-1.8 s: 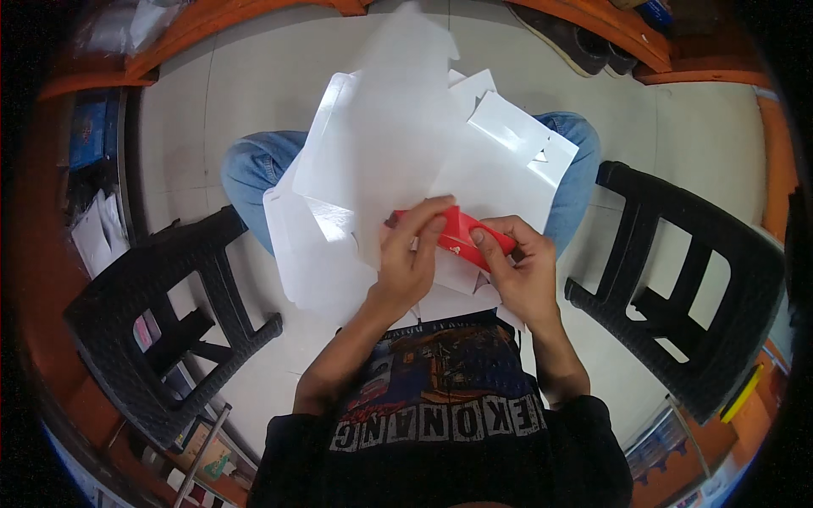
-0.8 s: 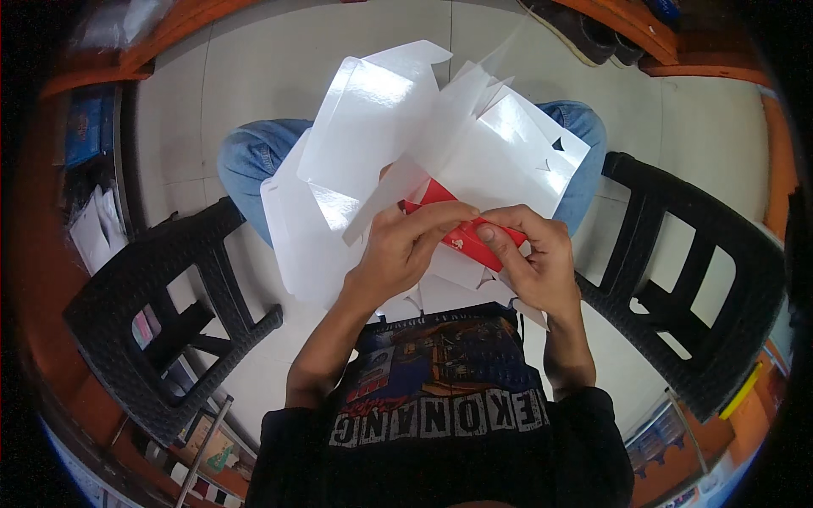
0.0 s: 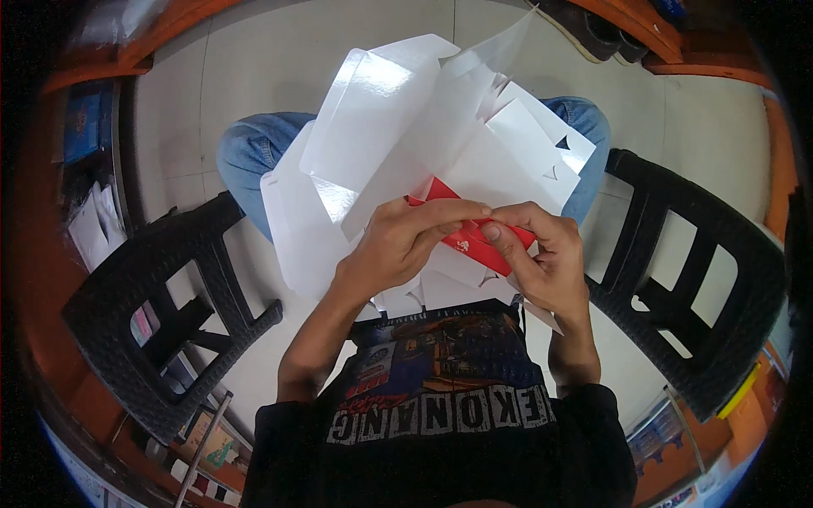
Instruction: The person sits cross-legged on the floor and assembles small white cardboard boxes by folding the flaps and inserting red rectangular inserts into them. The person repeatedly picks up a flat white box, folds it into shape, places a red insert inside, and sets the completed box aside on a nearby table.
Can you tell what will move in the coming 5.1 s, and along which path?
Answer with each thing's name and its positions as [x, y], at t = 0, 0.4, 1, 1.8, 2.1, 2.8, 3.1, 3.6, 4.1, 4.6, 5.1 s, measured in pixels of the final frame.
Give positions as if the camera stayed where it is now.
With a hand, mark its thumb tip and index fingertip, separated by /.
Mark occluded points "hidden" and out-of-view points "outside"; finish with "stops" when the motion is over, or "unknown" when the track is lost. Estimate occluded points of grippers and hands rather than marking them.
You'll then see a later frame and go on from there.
red and white cardboard food box: [470, 171] [466, 156] [457, 150] [512, 165] [521, 159] [740, 237] [614, 187] [501, 119] [518, 124] [540, 146] [536, 133]
left hand: [452, 213]/[478, 204] [445, 200]/[453, 190] [438, 195]/[438, 185] [479, 231]/[473, 223] [490, 239]/[488, 229] [514, 241]/[525, 175] [566, 261]/[543, 158] [426, 204]/[393, 118] [469, 206]/[475, 195] [502, 237]/[518, 218] [503, 200]/[532, 163]
right hand: [489, 231]/[484, 219] [484, 226]/[482, 216] [549, 257]/[536, 203] [521, 236]/[510, 209] [493, 247]/[498, 193] [776, 288]/[770, 257] [643, 199]/[619, 160] [499, 197]/[489, 182] [508, 198]/[502, 186] [533, 222]/[525, 206] [533, 210]/[519, 137]

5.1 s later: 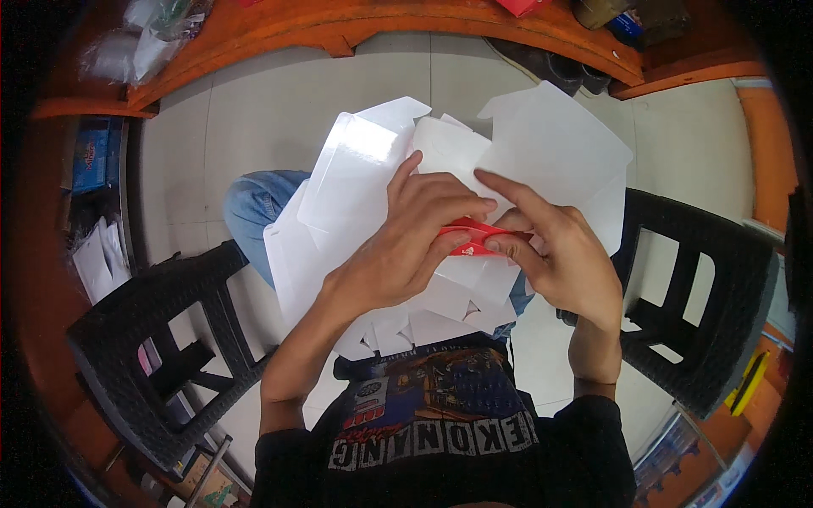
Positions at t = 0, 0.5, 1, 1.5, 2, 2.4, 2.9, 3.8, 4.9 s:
red and white cardboard food box: [495, 178] [485, 187] [459, 177] [448, 181] [469, 152] hidden hidden hidden hidden
red and white cardboard food box: [362, 178] [362, 178] [362, 178] [362, 178] [362, 178] [362, 178] [362, 178] [438, 215] [426, 216]
left hand: [468, 239]/[489, 204] [451, 239]/[440, 230] [440, 236]/[429, 224] [438, 251]/[440, 231] [429, 246]/[417, 194] [391, 256]/[380, 213] [434, 338]/[445, 290] [444, 301]/[445, 290] [440, 289]/[438, 279]
right hand: [497, 245]/[479, 184] [600, 296]/[637, 250] [475, 218]/[485, 178] [454, 248]/[443, 219] [473, 244]/[473, 210] unknown

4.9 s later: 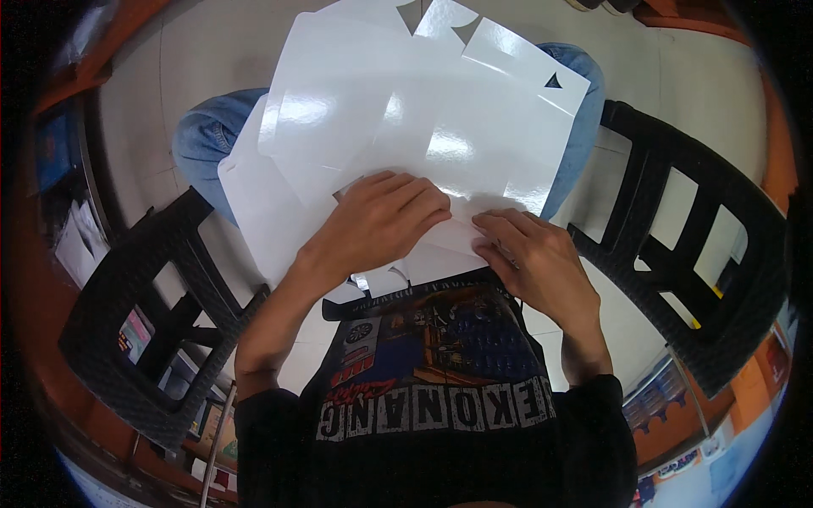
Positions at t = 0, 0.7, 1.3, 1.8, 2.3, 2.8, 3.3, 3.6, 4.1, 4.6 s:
red and white cardboard food box: [419, 127] [426, 116] [409, 88] [454, 80] [506, 109] [507, 99] [558, 110] [564, 99] [570, 91] [686, 92]
left hand: [439, 218]/[437, 204] [429, 207]/[425, 199] [403, 177]/[387, 143] [462, 157]/[466, 130] [476, 186]/[486, 164] [466, 140]/[467, 123] [510, 175]/[510, 161] [510, 172]/[520, 154] [516, 181]/[529, 150] [538, 243]/[559, 198]
right hand: [486, 241]/[486, 224] [492, 248]/[508, 202] [528, 196]/[517, 186] [499, 181]/[492, 168] [506, 199]/[498, 177] [552, 223]/[562, 199] [554, 196]/[565, 173] [541, 189]/[545, 155] [536, 194]/[540, 153] [578, 194]/[600, 167]

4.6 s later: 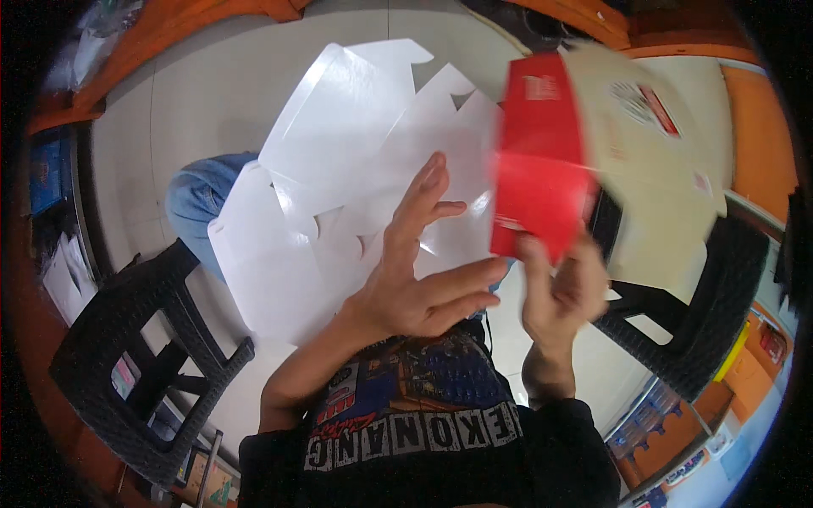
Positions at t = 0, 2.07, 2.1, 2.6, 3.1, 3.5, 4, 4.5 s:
red and white cardboard food box: [572, 159] [462, 131] [464, 127] [444, 132] [429, 138] [453, 110] hidden hidden
red and white cardboard food box: [375, 146] [375, 146] [375, 146] [375, 146] [375, 146] [375, 146] [375, 146] [398, 167]
left hand: [492, 290]/[502, 250] [401, 207]/[391, 186] [395, 207]/[384, 187] [401, 216]/[392, 192] [414, 223]/[414, 202] [425, 215]/[408, 149] [424, 304]/[433, 268] [407, 281]/[427, 255]
right hand: [526, 243]/[544, 215] [566, 270]/[580, 233] [572, 272]/[586, 234] [444, 182]/[460, 134] [433, 197]/[416, 181] [447, 211]/[468, 161] unknown

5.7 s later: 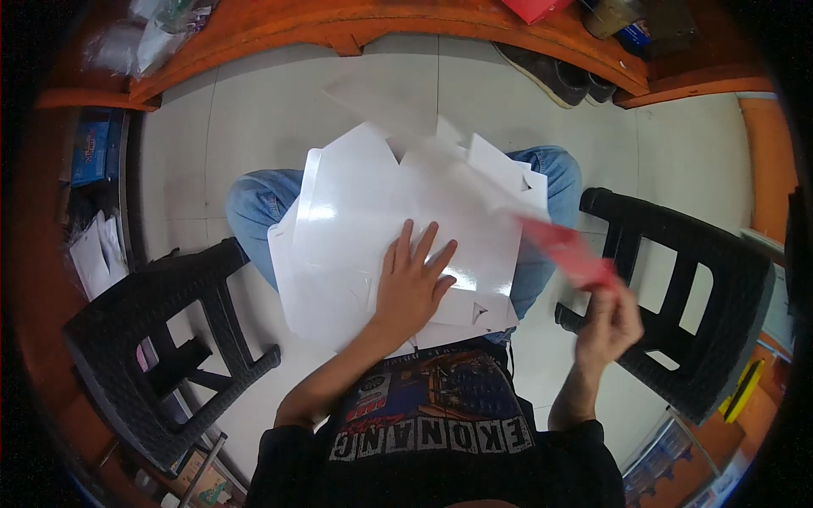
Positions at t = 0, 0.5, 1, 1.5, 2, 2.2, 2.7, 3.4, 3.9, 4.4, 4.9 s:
red and white cardboard food box: [476, 184] [467, 177] [488, 187] [478, 188] [472, 192] [470, 188] [487, 192] [478, 179] [507, 183] [506, 176] [572, 210]
left hand: [450, 278]/[449, 247] [434, 236]/[404, 188] [455, 221]/[460, 203] [452, 229]/[460, 216] [457, 228]/[464, 225] [454, 234]/[461, 229] [471, 242]/[479, 228] [456, 220]/[456, 212] [475, 234]/[476, 232] [472, 230]/[474, 220] [515, 293]/[484, 198]
right hand: [602, 291]/[599, 276] [489, 259]/[482, 249] [488, 239]/[483, 230] [481, 244]/[476, 231] [489, 246]/[485, 243] [488, 244]/[480, 240] [494, 245]/[486, 239] [527, 233]/[529, 217] [510, 235]/[498, 213] [493, 240]/[484, 203] [582, 249]/[566, 219]

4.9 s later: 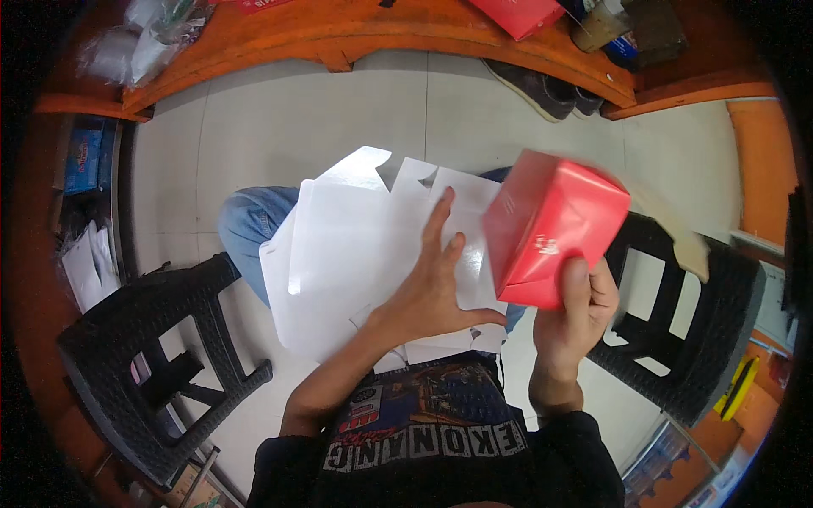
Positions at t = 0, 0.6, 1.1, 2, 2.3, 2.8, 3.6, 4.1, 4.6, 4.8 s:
red and white cardboard food box: [559, 229] [469, 190] [491, 208] [480, 186] [475, 186] [457, 197] [440, 181] [456, 219] [454, 228] [446, 230]
left hand: [505, 308]/[473, 218] [405, 260]/[395, 210] [433, 278]/[446, 258] [432, 249]/[422, 238] [447, 256]/[437, 244] [453, 262]/[452, 248] [370, 219]/[355, 165] [390, 218]/[393, 172] [389, 224]/[395, 181] [367, 213]/[382, 176]
right hand: [569, 266]/[554, 237] [447, 275]/[435, 243] [460, 260]/[457, 253] [536, 284]/[543, 251] [477, 242]/[488, 207] [451, 268]/[445, 229] [538, 250]/[532, 176] [530, 190]/[518, 173] [521, 185]/[506, 161] [520, 191]/[507, 152]

